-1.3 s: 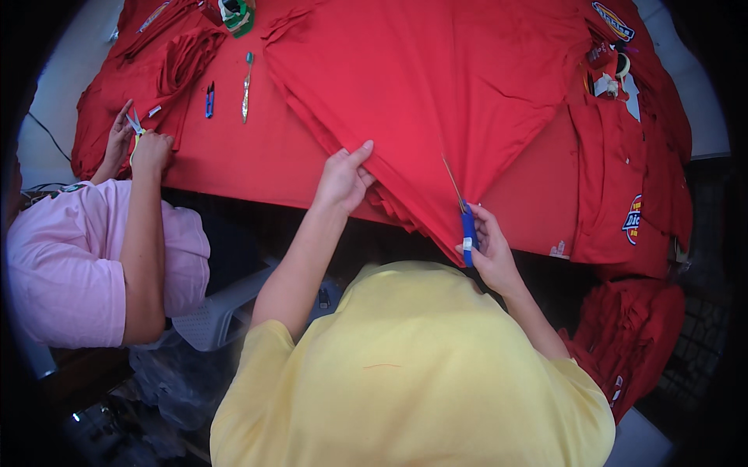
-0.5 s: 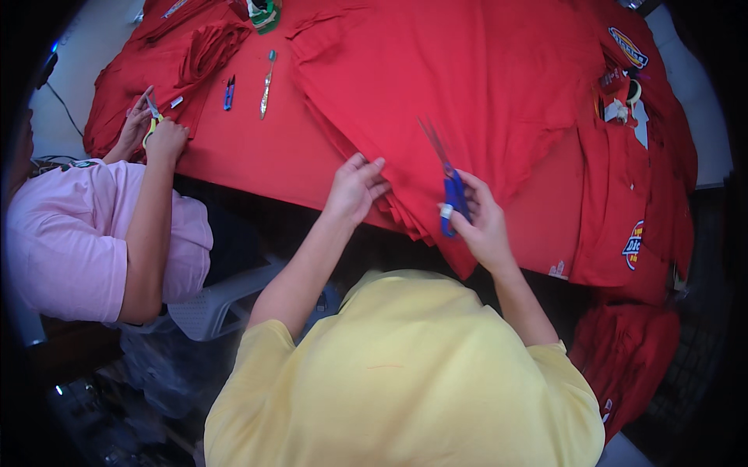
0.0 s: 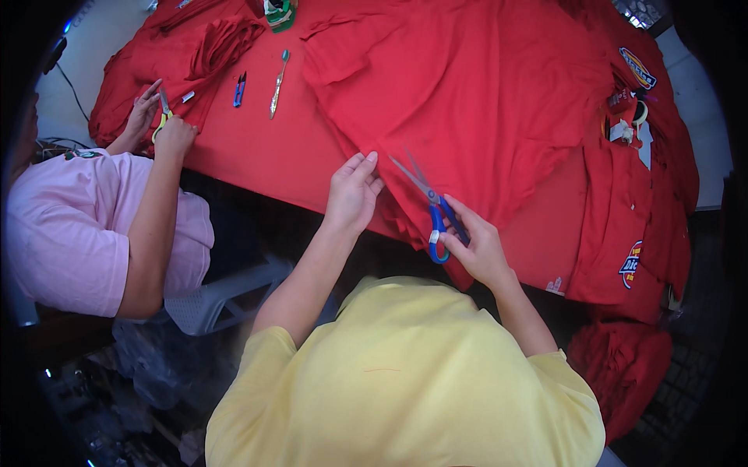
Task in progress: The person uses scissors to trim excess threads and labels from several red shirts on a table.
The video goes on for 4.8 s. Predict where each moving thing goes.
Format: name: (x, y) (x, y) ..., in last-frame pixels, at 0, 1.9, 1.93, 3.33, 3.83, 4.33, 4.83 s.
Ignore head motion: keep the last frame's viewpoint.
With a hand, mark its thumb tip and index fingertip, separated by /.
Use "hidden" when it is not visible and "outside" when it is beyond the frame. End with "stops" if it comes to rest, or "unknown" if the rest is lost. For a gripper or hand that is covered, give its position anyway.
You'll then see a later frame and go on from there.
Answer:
blue-handled scissors: (435, 204) (420, 170) (420, 169) (498, 178) (454, 245) (578, 178) (451, 166)
red shirt: (450, 117) (451, 103) (451, 103) (450, 118) (444, 125) (479, 84) (520, 109)
left hand: (372, 155)/(376, 151) (389, 144)/(382, 113) (389, 144)/(383, 114) (310, 63)/(293, 48) (273, 38)/(268, 40) outside (341, 52)/(339, 40)
right hand: (441, 235)/(449, 197) (437, 195)/(432, 163) (437, 193)/(431, 163) (488, 210)/(504, 172) (440, 271)/(472, 239) (553, 200)/(574, 175) (456, 199)/(459, 161)

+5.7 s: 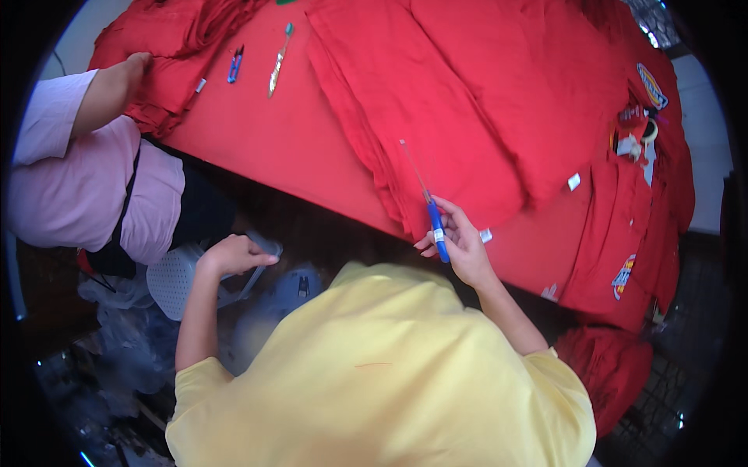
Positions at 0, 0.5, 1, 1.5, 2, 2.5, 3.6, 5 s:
blue-handled scissors: (431, 207) (489, 239) (478, 249) (462, 252) (465, 250) (466, 250) (461, 246) (488, 216)
red shirt: (409, 117) (428, 136) (436, 123) (441, 121) (446, 117) (447, 120) (437, 123) (432, 135)
left hand: (273, 253)/(262, 252) (413, 196)/(390, 203) (423, 155)/(425, 149) (439, 200)/(444, 183) (444, 198)/(450, 180) (451, 205)/(455, 186) (440, 212)/(438, 181) (421, 147)/(427, 143)
right hand: (436, 231)/(437, 197) (482, 264)/(493, 231) (474, 279)/(485, 245) (460, 285)/(478, 246) (462, 283)/(483, 243) (468, 281)/(480, 242) (468, 277)/(469, 242) (465, 250)/(489, 212)

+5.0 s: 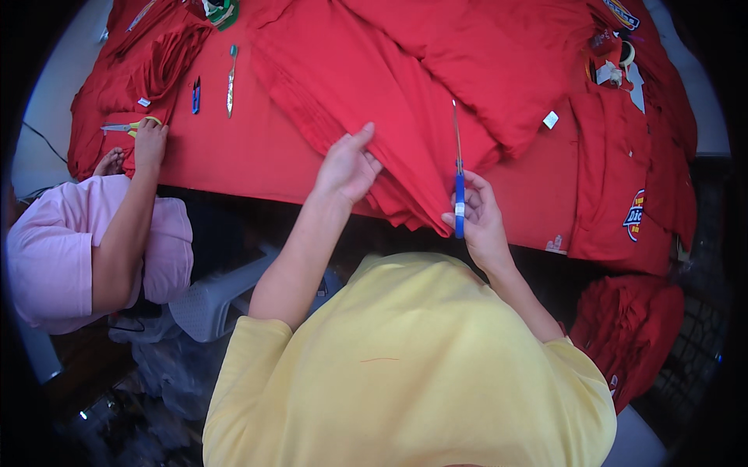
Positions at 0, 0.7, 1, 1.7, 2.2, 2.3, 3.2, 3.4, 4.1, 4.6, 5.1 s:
blue-handled scissors: (459, 177) (468, 188) (468, 197) (377, 113) (379, 102) (376, 98) (354, 86) (360, 84) (354, 78) (362, 76) (365, 77)
red shirt: (386, 111) (380, 106) (376, 100) (372, 68) (368, 64) (365, 65) (355, 50) (356, 49) (356, 44) (349, 42) (339, 40)
left hand: (371, 125)/(379, 120) (337, 104)/(356, 104) (326, 93)/(342, 90) (332, 80)/(333, 63) (344, 79)/(336, 57) (345, 81)/(336, 56) (315, 60)/(313, 42) (323, 60)/(317, 40) (313, 48)/(311, 30) (326, 63)/(319, 36) (333, 69)/(323, 43)
right hand: (442, 218)/(461, 173) (457, 223)/(470, 184) (472, 227)/(473, 192) (391, 139)/(392, 101) (397, 123)/(391, 89) (395, 120)/(389, 92) (369, 111)/(367, 72) (374, 109)/(373, 79) (374, 97)/(365, 63) (380, 97)/(371, 67) (382, 96)/(374, 71)

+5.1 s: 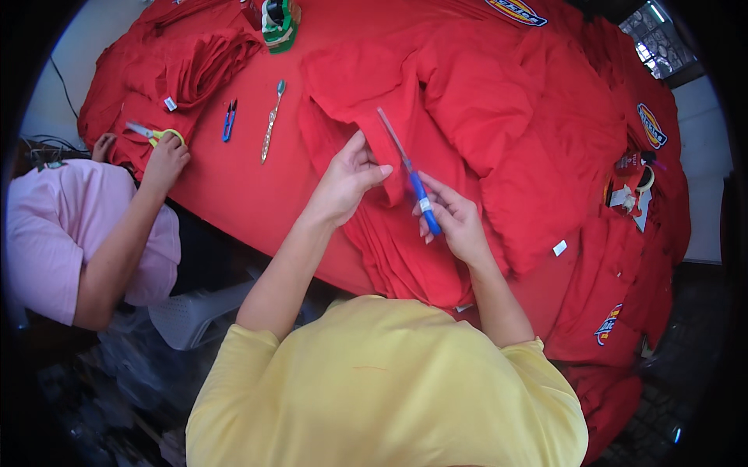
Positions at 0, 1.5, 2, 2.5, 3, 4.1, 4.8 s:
blue-handled scissors: (415, 179) (473, 213) (633, 247) (441, 295) (466, 318) (440, 320) (437, 318)
red shirt: (397, 123) (394, 173) (524, 203) (524, 218) stops
red shirt: hidden hidden (408, 207) (411, 209) (430, 197) (419, 202) (418, 213)
left hand: (391, 168)/(384, 128) (302, 72)/(288, 57) outside (404, 277)/(379, 279) (420, 254)/(430, 252) (431, 289)/(440, 264) (422, 301)/(432, 268)
right hand: (427, 207)/(424, 173) (467, 249)/(478, 208) (605, 250)/(630, 238) (435, 316)/(445, 286) (454, 343)/(472, 310) (434, 344)/(456, 313) (434, 346)/(441, 315)

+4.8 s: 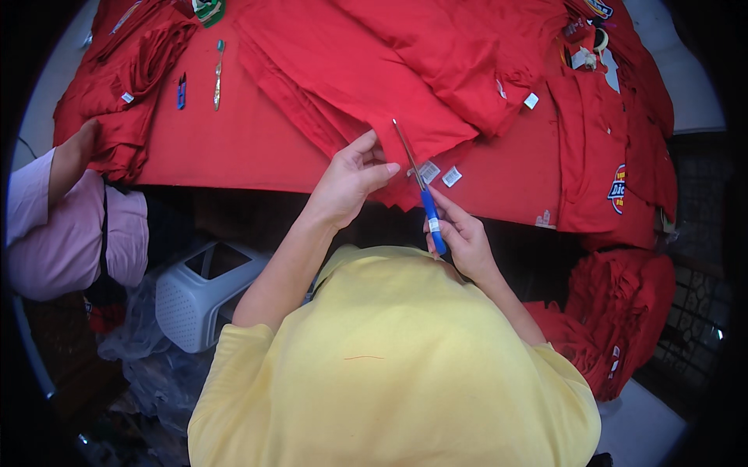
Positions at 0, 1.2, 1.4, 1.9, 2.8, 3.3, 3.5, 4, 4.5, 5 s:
blue-handled scissors: (425, 195) (409, 168) (405, 168) (417, 129) (534, 86) (403, 148) (415, 157) (423, 172) (402, 182) (405, 179)
red shirt: (362, 82) (359, 73) (354, 71) (334, 62) (413, 31) (442, 33) stops
red shirt: hidden hidden hidden hidden (362, 132) (353, 103) (353, 102) (356, 92) (345, 77) (335, 68)
left hand: (395, 163)/(396, 132) (375, 141)/(375, 113) (366, 129)/(365, 102) (353, 87)/(357, 82) outside (364, 154)/(339, 165) (356, 152)/(337, 165) (336, 85)/(343, 85) (359, 109)/(359, 106) (369, 121)/(374, 105)
right hand: (432, 227)/(430, 194) (419, 197)/(415, 164) (417, 197)/(412, 162) (413, 163)/(422, 119) (527, 97)/(532, 69) (409, 175)/(409, 139) (418, 185)/(418, 151) (418, 201)/(427, 164) (402, 211)/(415, 174) (407, 214)/(421, 172)

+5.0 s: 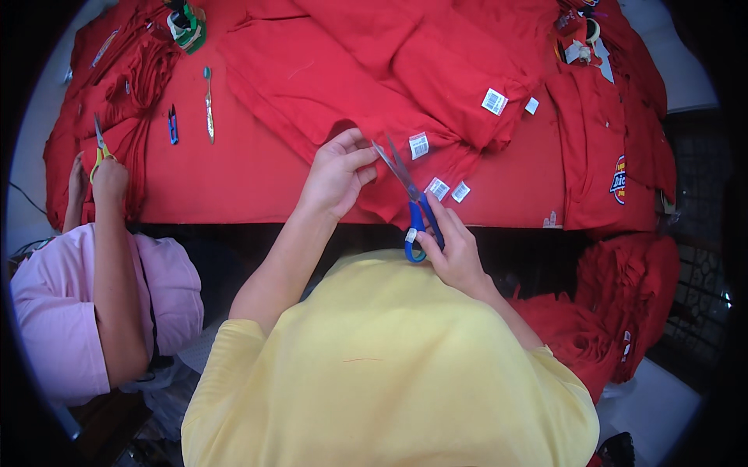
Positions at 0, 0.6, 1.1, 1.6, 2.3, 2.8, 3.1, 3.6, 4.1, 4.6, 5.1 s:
blue-handled scissors: (416, 202) (420, 199) (423, 203) (423, 202) (413, 198) (403, 185) (401, 178) (393, 113) (419, 148) (335, 101) (324, 92)
red shirt: (333, 93) (336, 92) (338, 88) (339, 93) (337, 97) (334, 91) (336, 90) (327, 100) (336, 102) (315, 65) (297, 53)
left hand: (375, 148)/(378, 130) (384, 152)/(385, 132) (394, 158)/(397, 136) (393, 171)/(392, 146) (376, 162)/(369, 130) (366, 156)/(360, 123) (366, 158)/(357, 125) (391, 170)/(385, 149) (276, 81)/(297, 74) (277, 81)/(277, 67) (282, 76)/(276, 59)
right hand: (421, 236)/(431, 193) (423, 232)/(436, 188) (427, 236)/(435, 194) (434, 234)/(433, 196) (427, 224)/(422, 185) (419, 213)/(412, 175) (419, 204)/(411, 170) (394, 153)/(400, 109) (432, 174)/(427, 145) (355, 125)/(350, 91) (343, 113)/(336, 86)

